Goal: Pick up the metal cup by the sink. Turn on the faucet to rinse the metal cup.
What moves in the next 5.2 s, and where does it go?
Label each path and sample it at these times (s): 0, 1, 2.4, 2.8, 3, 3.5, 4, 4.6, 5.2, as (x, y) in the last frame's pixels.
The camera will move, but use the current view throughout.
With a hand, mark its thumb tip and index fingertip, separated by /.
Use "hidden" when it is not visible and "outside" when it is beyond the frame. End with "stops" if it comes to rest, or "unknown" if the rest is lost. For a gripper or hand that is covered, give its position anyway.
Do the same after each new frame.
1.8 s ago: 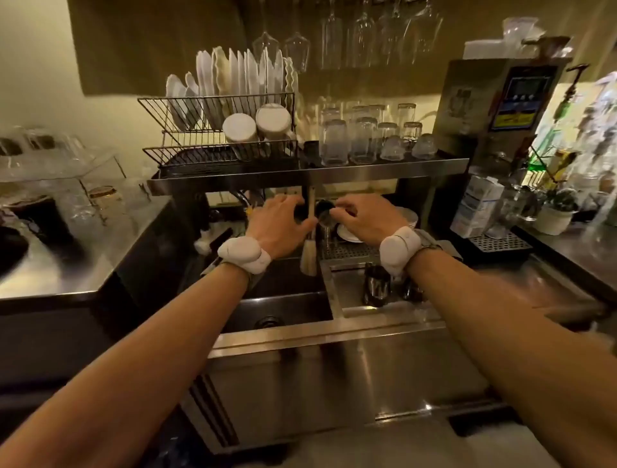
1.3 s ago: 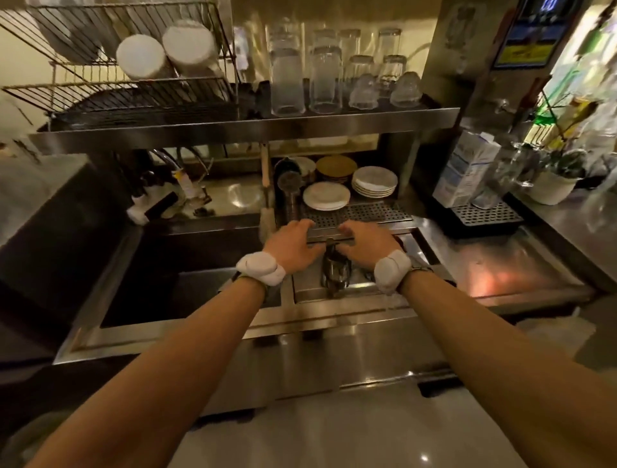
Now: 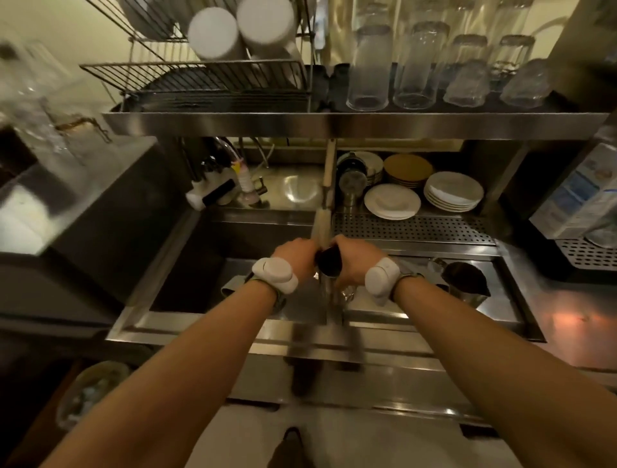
small metal pitcher cup with handle: (329, 264) (269, 239) (263, 229) (261, 229) (265, 228) (262, 232) (253, 235) (260, 236) (265, 232)
chrome faucet lever handle: (209, 164) (197, 153) hidden (215, 160) stops
left hand: (317, 261)/(321, 258) (222, 181)/(219, 169) unknown
right hand: (334, 288)/(332, 252) (258, 244)/(273, 220) (251, 233)/(263, 210) (250, 234)/(261, 211) (252, 231)/(268, 209) (250, 235)/(262, 212) (244, 236)/(255, 217) (250, 238)/(263, 216) (254, 236)/(265, 215)

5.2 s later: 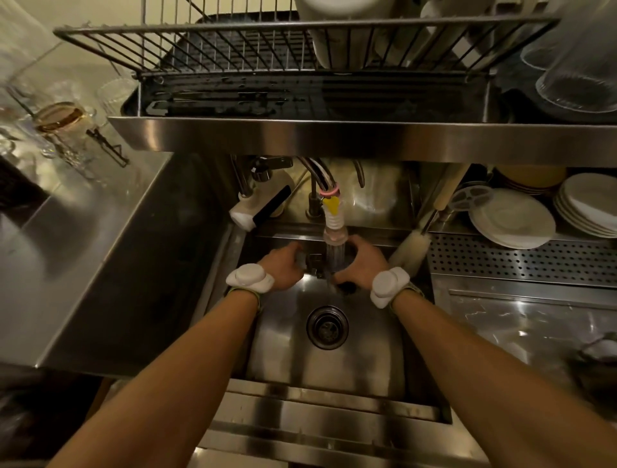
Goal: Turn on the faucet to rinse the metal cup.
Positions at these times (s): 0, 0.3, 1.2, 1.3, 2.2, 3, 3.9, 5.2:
small metal pitcher cup with handle: (341, 267) (332, 268) (311, 276) (310, 277) (338, 277) (339, 268) (332, 272) (339, 272)
left hand: (300, 271)/(302, 247) (307, 268)/(309, 256) (319, 266)/(308, 270) (319, 268)/(309, 270) (310, 267)/(314, 274) (292, 266)/(292, 271) (279, 269)/(289, 267) (314, 272)/(316, 277)
right hand: (331, 280)/(339, 242) (325, 282)/(333, 244) (344, 287)/(359, 255) (344, 288)/(358, 256) (341, 300)/(350, 249) (323, 282)/(342, 246) (319, 285)/(336, 248) (324, 287)/(341, 251)

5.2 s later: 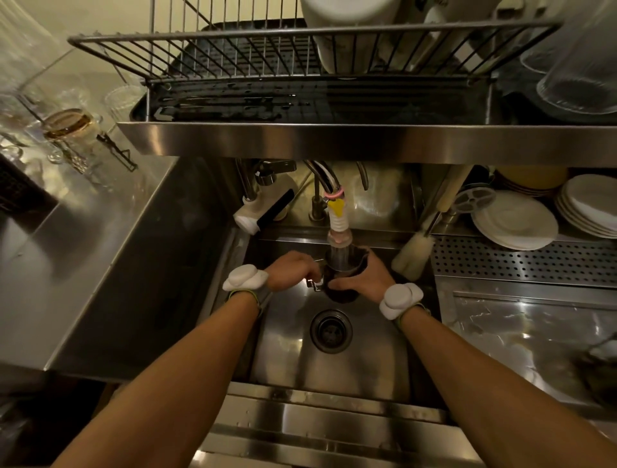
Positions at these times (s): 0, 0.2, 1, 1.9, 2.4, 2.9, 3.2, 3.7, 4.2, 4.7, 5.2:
small metal pitcher cup with handle: (343, 274) (343, 276) (313, 276) (338, 277) (346, 268) (348, 269) (351, 268) (347, 276) (335, 273) (335, 276) (313, 275)
left hand: (319, 275)/(320, 280) (327, 265)/(324, 275) (319, 266)/(313, 268) (318, 270)/(321, 274) (307, 255)/(306, 264) (294, 254)/(298, 258) (292, 254)/(296, 258) (295, 259)/(298, 261) (295, 257)/(298, 261) (322, 260)/(322, 278) (314, 260)/(303, 272)
right hand: (329, 290)/(345, 253) (331, 294)/(344, 268) (350, 289)/(369, 255) (342, 304)/(363, 255) (331, 291)/(350, 259) (333, 289)/(352, 257) (335, 289)/(355, 258) (333, 295)/(350, 257) (327, 296)/(341, 258) (335, 304)/(354, 261) (349, 298)/(363, 267)

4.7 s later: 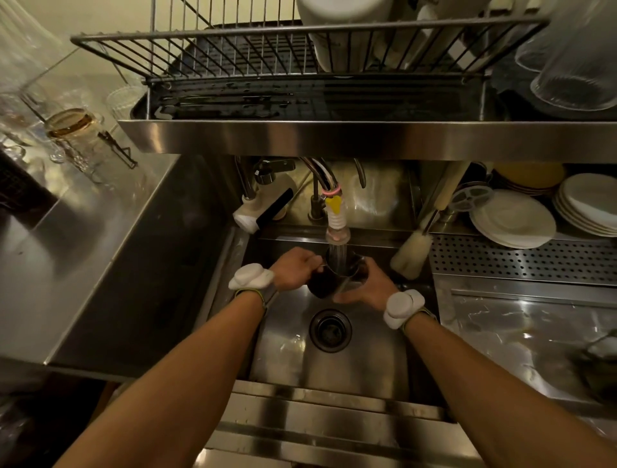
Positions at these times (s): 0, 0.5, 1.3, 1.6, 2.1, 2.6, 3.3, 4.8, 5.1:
small metal pitcher cup with handle: (334, 274) (311, 273) (309, 266) (335, 272) (347, 268) (341, 274) (341, 270) (339, 272) (322, 282)
left hand: (321, 258)/(320, 275) (312, 258)/(302, 269) (311, 253)/(302, 258) (313, 256)/(318, 271) (302, 257)/(298, 276) (296, 259)/(295, 266) (302, 263)/(299, 274) (314, 261)/(319, 284) (317, 270)/(315, 285)
right hand: (333, 302)/(353, 260) (347, 296)/(361, 266) (352, 292)/(358, 270) (342, 302)/(359, 259) (330, 287)/(354, 256) (327, 290)/(344, 255) (325, 287)/(346, 252) (319, 289)/(340, 256) (336, 303)/(360, 266)

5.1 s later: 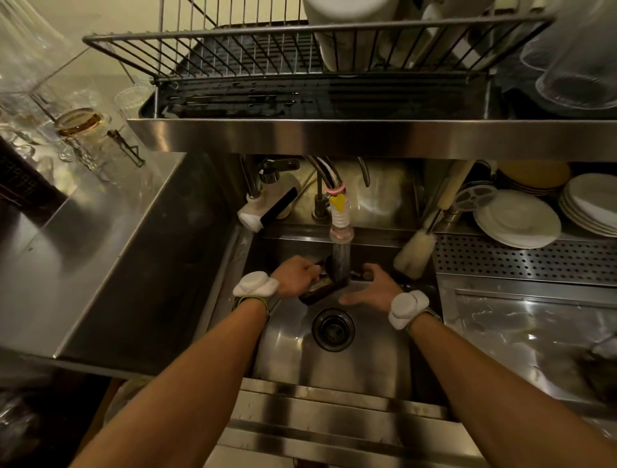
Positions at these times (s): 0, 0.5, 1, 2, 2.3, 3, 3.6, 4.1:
small metal pitcher cup with handle: (325, 281) (314, 272) (308, 261) (353, 266) (349, 265) (340, 272) (311, 259) (312, 251)
left hand: (319, 268)/(317, 284) (319, 263)/(310, 269) (312, 263)/(308, 265) (304, 252)/(305, 270) (295, 253)/(292, 271) (320, 263)/(325, 272) (319, 256)/(314, 259) (316, 256)/(315, 254)
right hand: (339, 302)/(363, 266) (345, 292)/(361, 267) (349, 288)/(360, 268) (335, 284)/(358, 253) (331, 286)/(353, 254) (321, 289)/(347, 257) (342, 290)/(359, 268) (348, 286)/(362, 267)

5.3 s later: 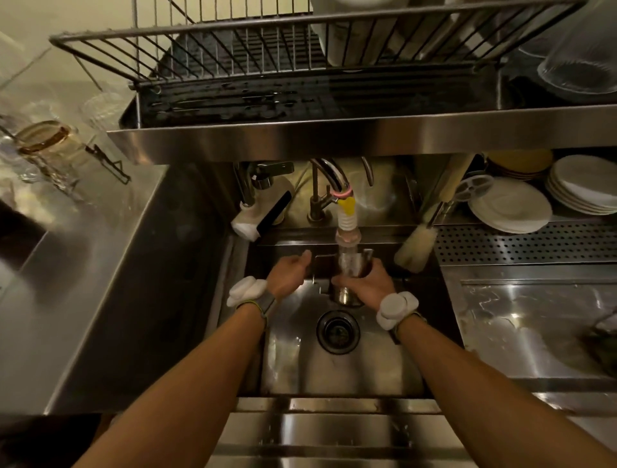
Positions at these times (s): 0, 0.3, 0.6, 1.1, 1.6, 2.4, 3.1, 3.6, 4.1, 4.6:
small metal pitcher cup with handle: (351, 276) (356, 277) (351, 279) (342, 276) (337, 285) (339, 272) (349, 270) (352, 274) (348, 268) (339, 270)
left hand: (309, 249)/(314, 270) (315, 251)/(321, 269) (336, 255)/(344, 273) (338, 269)/(346, 275) (316, 269)/(318, 278) (349, 267)/(335, 266) (331, 253)/(333, 259) (313, 253)/(318, 268) (315, 257)/(319, 272) (334, 252)/(323, 265)
right hand: (332, 279)/(358, 261) (338, 277)/(363, 262) (350, 271)/(360, 269) (340, 276)/(335, 269) (346, 274)/(340, 279) (370, 255)/(367, 261) (336, 272)/(341, 263) (338, 277)/(367, 262) (333, 268)/(359, 261) (341, 256)/(337, 271)

